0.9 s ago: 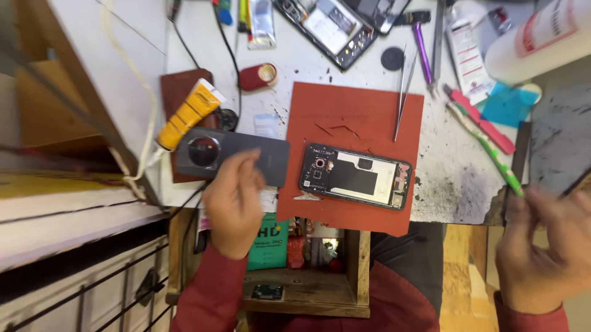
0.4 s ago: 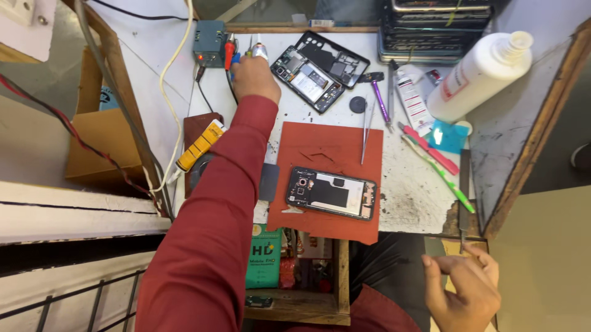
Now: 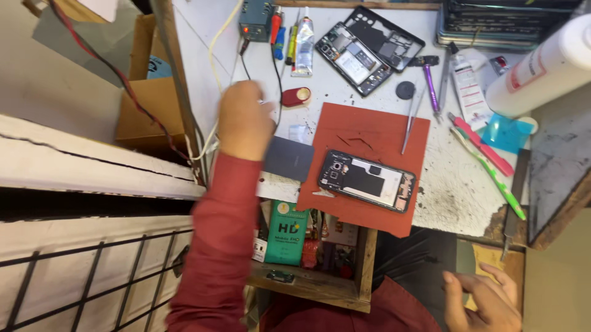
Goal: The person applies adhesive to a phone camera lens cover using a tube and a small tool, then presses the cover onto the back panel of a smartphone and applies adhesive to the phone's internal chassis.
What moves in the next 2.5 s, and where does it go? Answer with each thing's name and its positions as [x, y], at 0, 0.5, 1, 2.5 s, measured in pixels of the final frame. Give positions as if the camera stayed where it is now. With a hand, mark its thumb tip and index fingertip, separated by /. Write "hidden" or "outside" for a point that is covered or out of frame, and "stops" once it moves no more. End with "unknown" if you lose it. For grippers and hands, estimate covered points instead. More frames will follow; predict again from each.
yellow adhesive tube: [268, 127] [284, 100] [542, 271] [350, 147]
left hand: [282, 102]/[267, 103] [287, 116]/[279, 93] [456, 268]/[473, 241] [414, 318]/[407, 304]
right hand: [449, 270]/[451, 278] [412, 267]/[417, 261] [572, 294]/[547, 260] [363, 114]/[363, 147]

